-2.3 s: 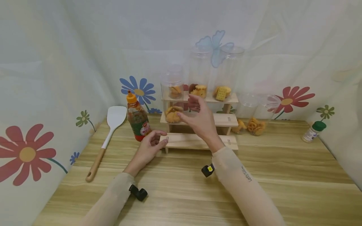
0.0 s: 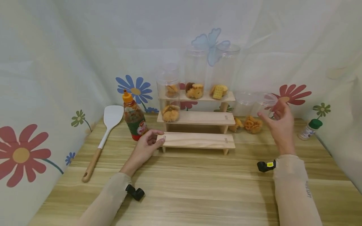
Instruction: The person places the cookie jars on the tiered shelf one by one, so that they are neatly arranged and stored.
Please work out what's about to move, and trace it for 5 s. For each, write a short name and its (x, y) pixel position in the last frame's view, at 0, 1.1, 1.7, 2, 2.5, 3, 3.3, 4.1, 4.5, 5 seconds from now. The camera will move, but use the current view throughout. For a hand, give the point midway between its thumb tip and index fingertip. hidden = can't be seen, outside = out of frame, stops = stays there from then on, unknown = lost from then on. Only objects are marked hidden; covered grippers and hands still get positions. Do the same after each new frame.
clear jar of pretzel-shaped cookies: (260, 114) (260, 114) (265, 110) (273, 102) (277, 93) (263, 89) (245, 90) (199, 98) (196, 100) (196, 101)
right hand: (263, 105) (254, 113) (258, 109) (268, 101) (271, 92) (257, 90) (237, 91) (196, 97) (192, 99) (192, 102)

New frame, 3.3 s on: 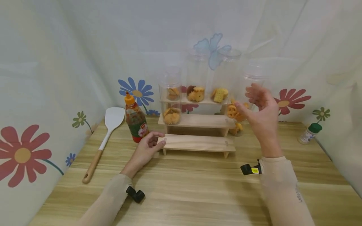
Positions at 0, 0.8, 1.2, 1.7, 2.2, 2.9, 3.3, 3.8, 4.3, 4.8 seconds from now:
clear jar of pretzel-shaped cookies: (245, 93) (200, 100) (197, 103) stops
right hand: (238, 94) (198, 99) (193, 102) (193, 104) (192, 107) (194, 108) (207, 105) (234, 98) (248, 98) (246, 103)

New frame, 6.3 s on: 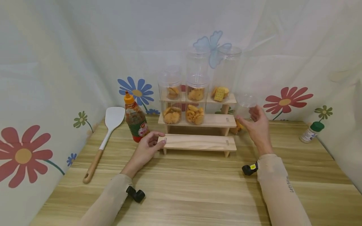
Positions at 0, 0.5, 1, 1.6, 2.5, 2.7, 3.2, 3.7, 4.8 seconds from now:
clear jar of golden cookies: (243, 113) (242, 113) (243, 113) (253, 103) (235, 102) (230, 103) (225, 102) stops
right hand: (239, 110) (238, 112) (238, 112) (248, 101) (231, 100) (226, 101) (223, 101) (221, 104) (229, 113)

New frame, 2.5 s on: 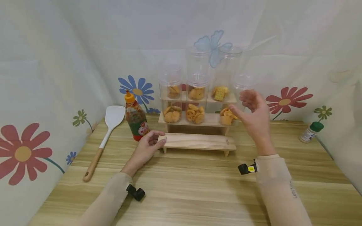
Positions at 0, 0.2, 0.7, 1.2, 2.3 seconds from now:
clear jar of golden cookies: (235, 101) (231, 102) (225, 102) stops
right hand: (231, 99) (226, 101) (223, 101) (221, 104) (229, 113)

